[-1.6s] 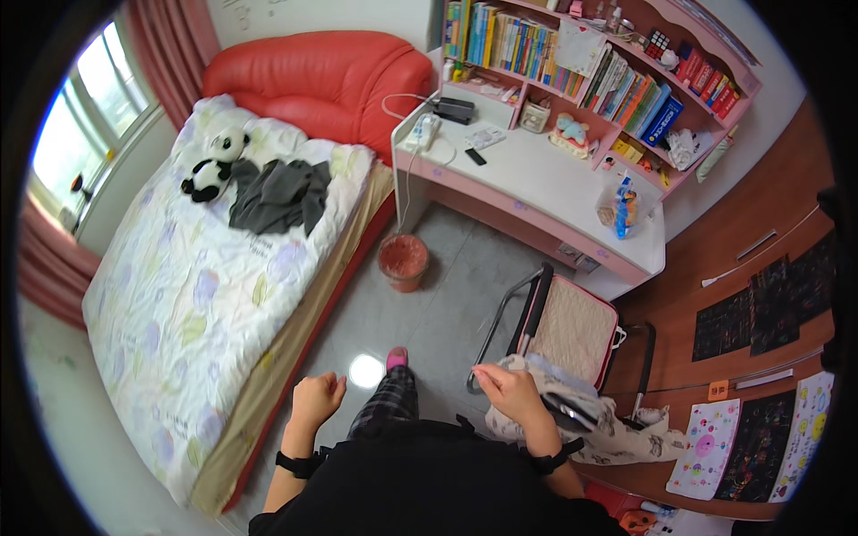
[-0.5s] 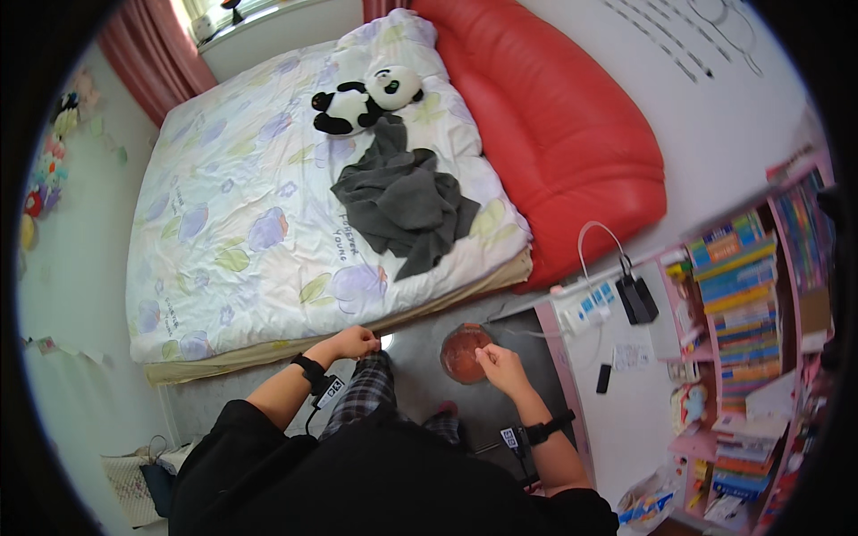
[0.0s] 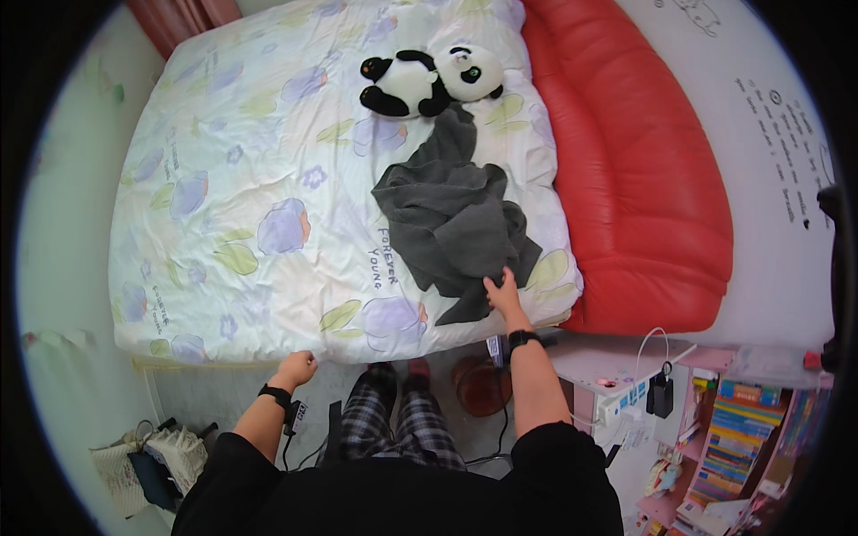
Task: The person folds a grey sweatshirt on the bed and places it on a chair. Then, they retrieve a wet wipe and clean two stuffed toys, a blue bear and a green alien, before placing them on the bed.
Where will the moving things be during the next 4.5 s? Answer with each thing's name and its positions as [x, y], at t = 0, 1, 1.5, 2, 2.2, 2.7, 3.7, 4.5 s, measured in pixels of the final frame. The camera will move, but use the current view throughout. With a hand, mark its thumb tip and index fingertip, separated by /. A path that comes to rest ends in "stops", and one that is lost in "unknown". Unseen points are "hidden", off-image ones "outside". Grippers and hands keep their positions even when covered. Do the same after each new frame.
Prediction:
dark grey hooded sweatshirt: [453, 218] [418, 243] [402, 251] [433, 298] [419, 300] [196, 295] [77, 352] [92, 269]
left hand: [315, 363]/[312, 364] [343, 367]/[358, 362] [363, 397]/[372, 404] [347, 244]/[385, 251] [310, 226]/[312, 228] unknown
right hand: [485, 280]/[507, 266] [438, 288]/[443, 234] [400, 289]/[391, 275] [506, 309]/[524, 301] [531, 235]/[540, 233] [406, 300]/[374, 295] [310, 328]/[292, 302] [393, 306]/[390, 290]

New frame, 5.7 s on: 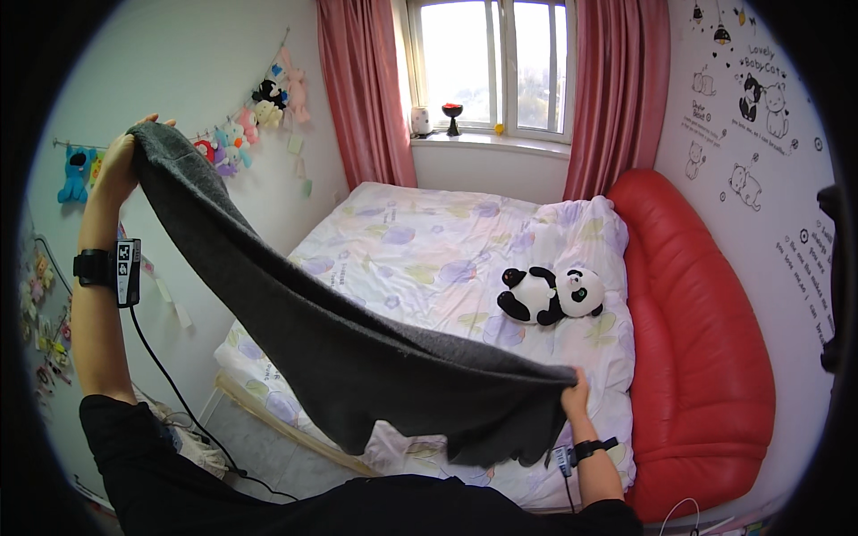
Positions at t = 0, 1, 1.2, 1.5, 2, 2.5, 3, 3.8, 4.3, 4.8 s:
dark grey hooded sweatshirt: [362, 355] [437, 337] [452, 357] [456, 364] [458, 368] [459, 365] [443, 359] [361, 340] [353, 366] [363, 379]
left hand: [147, 125]/[157, 114] [201, 138]/[217, 128] [224, 187]/[238, 178] [248, 200]/[256, 199] [250, 207]/[258, 199] [256, 181]/[271, 178] [254, 180]/[265, 186] [222, 232]/[236, 233] [261, 342]/[262, 344] [352, 406]/[351, 415]
right hand: [567, 380]/[566, 369] [675, 343]/[677, 343] [673, 351]/[678, 352] [666, 362]/[670, 359] [664, 363]/[668, 360] [664, 365]/[667, 361] [652, 364]/[654, 359] [543, 329]/[549, 321] [427, 384]/[433, 379] [414, 414]/[418, 399]

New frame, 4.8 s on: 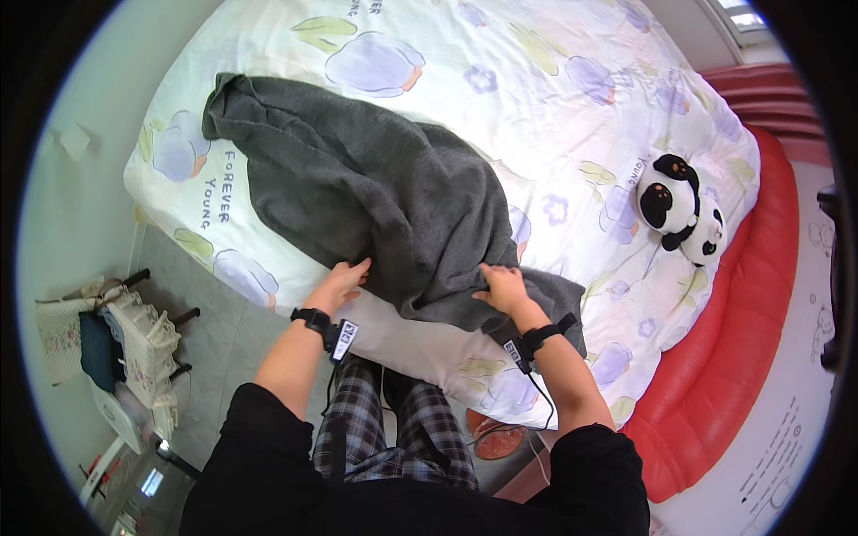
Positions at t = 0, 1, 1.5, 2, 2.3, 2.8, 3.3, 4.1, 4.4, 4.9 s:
dark grey hooded sweatshirt: [389, 201] [415, 212] [400, 219] [408, 243] [415, 263] [431, 237] [415, 230] [416, 237] [420, 233] [437, 236]
left hand: [368, 261]/[360, 265] [289, 295]/[281, 299] [149, 347]/[151, 357] [77, 319]/[78, 330] [93, 307]/[90, 312] [105, 262]/[101, 266] [229, 224]/[217, 223] [171, 170]/[173, 173] [233, 118]/[219, 102] [385, 98]/[384, 83]
right hand: [474, 299]/[481, 270] [489, 256]/[495, 233] [457, 366]/[452, 342] [507, 400]/[507, 392] [514, 467]/[520, 448] [567, 399]/[576, 387] [528, 351]/[556, 336] [588, 391]/[587, 385] [586, 333]/[590, 324] [598, 265]/[611, 253]

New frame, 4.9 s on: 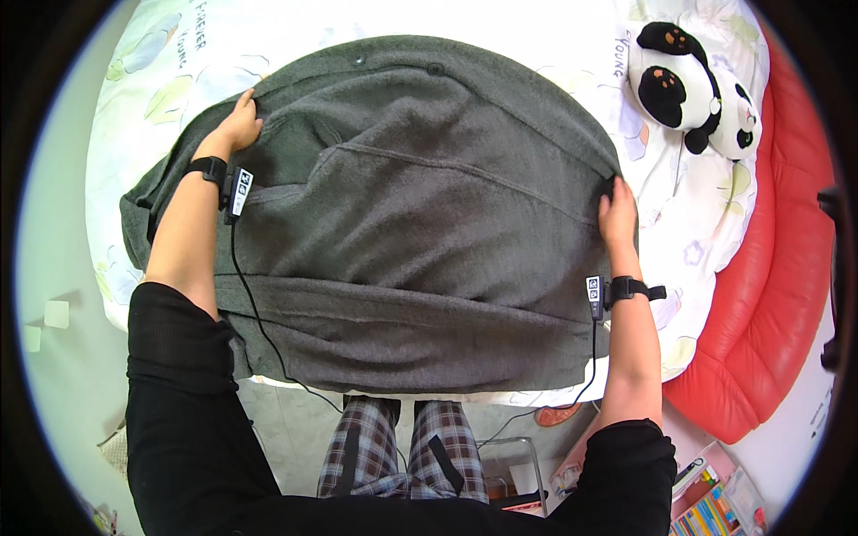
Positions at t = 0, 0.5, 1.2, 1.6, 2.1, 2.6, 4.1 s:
dark grey hooded sweatshirt: [402, 221] [388, 263] [398, 278] [397, 263] [382, 253] [374, 239] [372, 212]
left hand: [258, 118]/[252, 101] [148, 221]/[149, 210] [358, 183]/[363, 175] outside [237, 208]/[222, 181] [212, 328]/[184, 313] [287, 391]/[282, 370]
right hand: [607, 196]/[620, 176] [603, 360]/[600, 351] [596, 303]/[609, 264] [609, 287]/[612, 280] [609, 266]/[620, 248] [595, 288]/[608, 280] [417, 376]/[404, 342]

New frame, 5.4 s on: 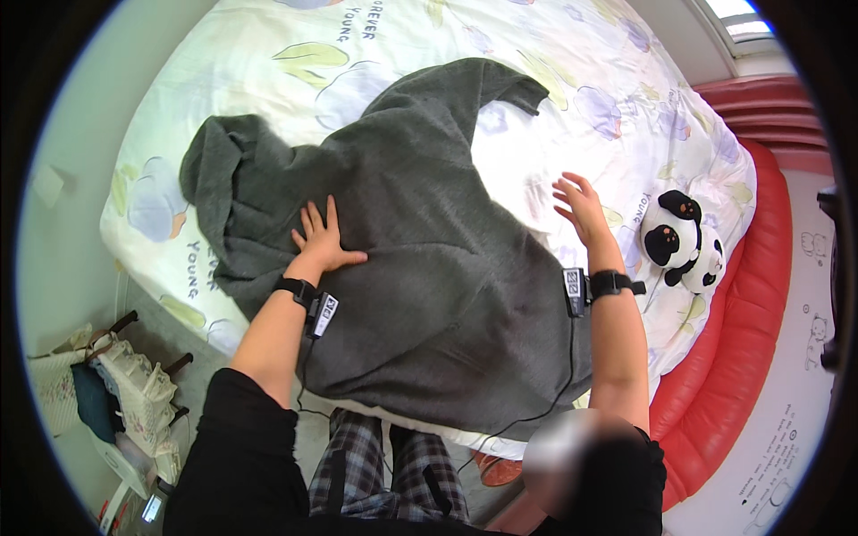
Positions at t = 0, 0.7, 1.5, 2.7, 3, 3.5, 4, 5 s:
dark grey hooded sweatshirt: [409, 261] [387, 263] [405, 282] [432, 299] [447, 308] [469, 322] [536, 351] [517, 354]
left hand: [361, 259]/[328, 198] [366, 278]/[325, 211] [322, 239]/[320, 201] [340, 297]/[337, 259] [289, 255]/[268, 223] [306, 283]/[305, 250] [582, 437]/[601, 416] [523, 289]/[505, 270]
right hand: [561, 183]/[562, 177] [533, 82]/[529, 95] [429, 416]/[404, 407] [468, 417]/[473, 394] [506, 427]/[512, 411] [516, 444]/[519, 433] [553, 446]/[554, 437] [600, 342]/[595, 333]

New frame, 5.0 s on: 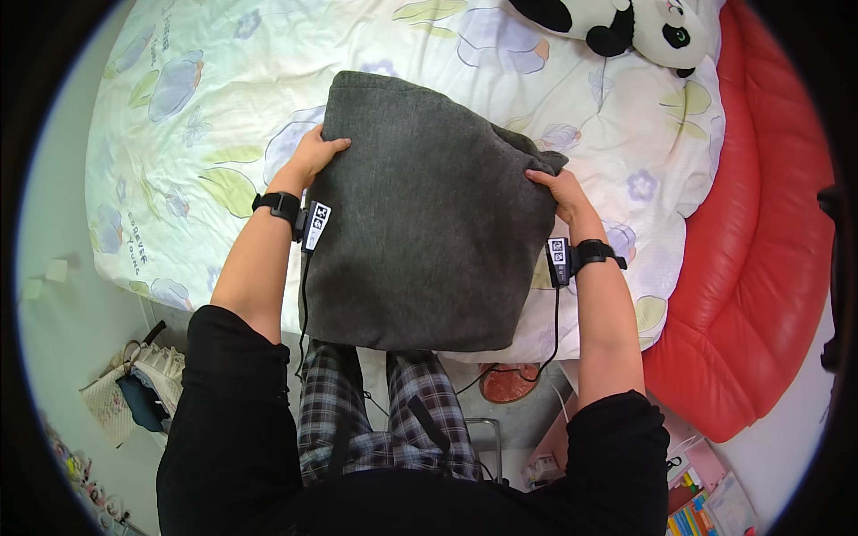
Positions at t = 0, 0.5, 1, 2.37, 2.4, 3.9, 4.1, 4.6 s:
dark grey hooded sweatshirt: [426, 221] [411, 292] [422, 274] [156, 428] [155, 427] [124, 412] stops
left hand: [352, 138]/[341, 130] [285, 305]/[296, 297] [342, 300]/[322, 281] [180, 469]/[177, 459] [178, 467]/[175, 457] [137, 416]/[137, 410] [132, 409]/[129, 398] [163, 463]/[170, 454]
right hand: [528, 170]/[529, 163] [518, 349]/[508, 342] [502, 305]/[506, 296] [129, 389]/[133, 382] [127, 387]/[131, 381] [154, 408]/[156, 400] [159, 428]/[157, 419] [254, 514]/[256, 505]

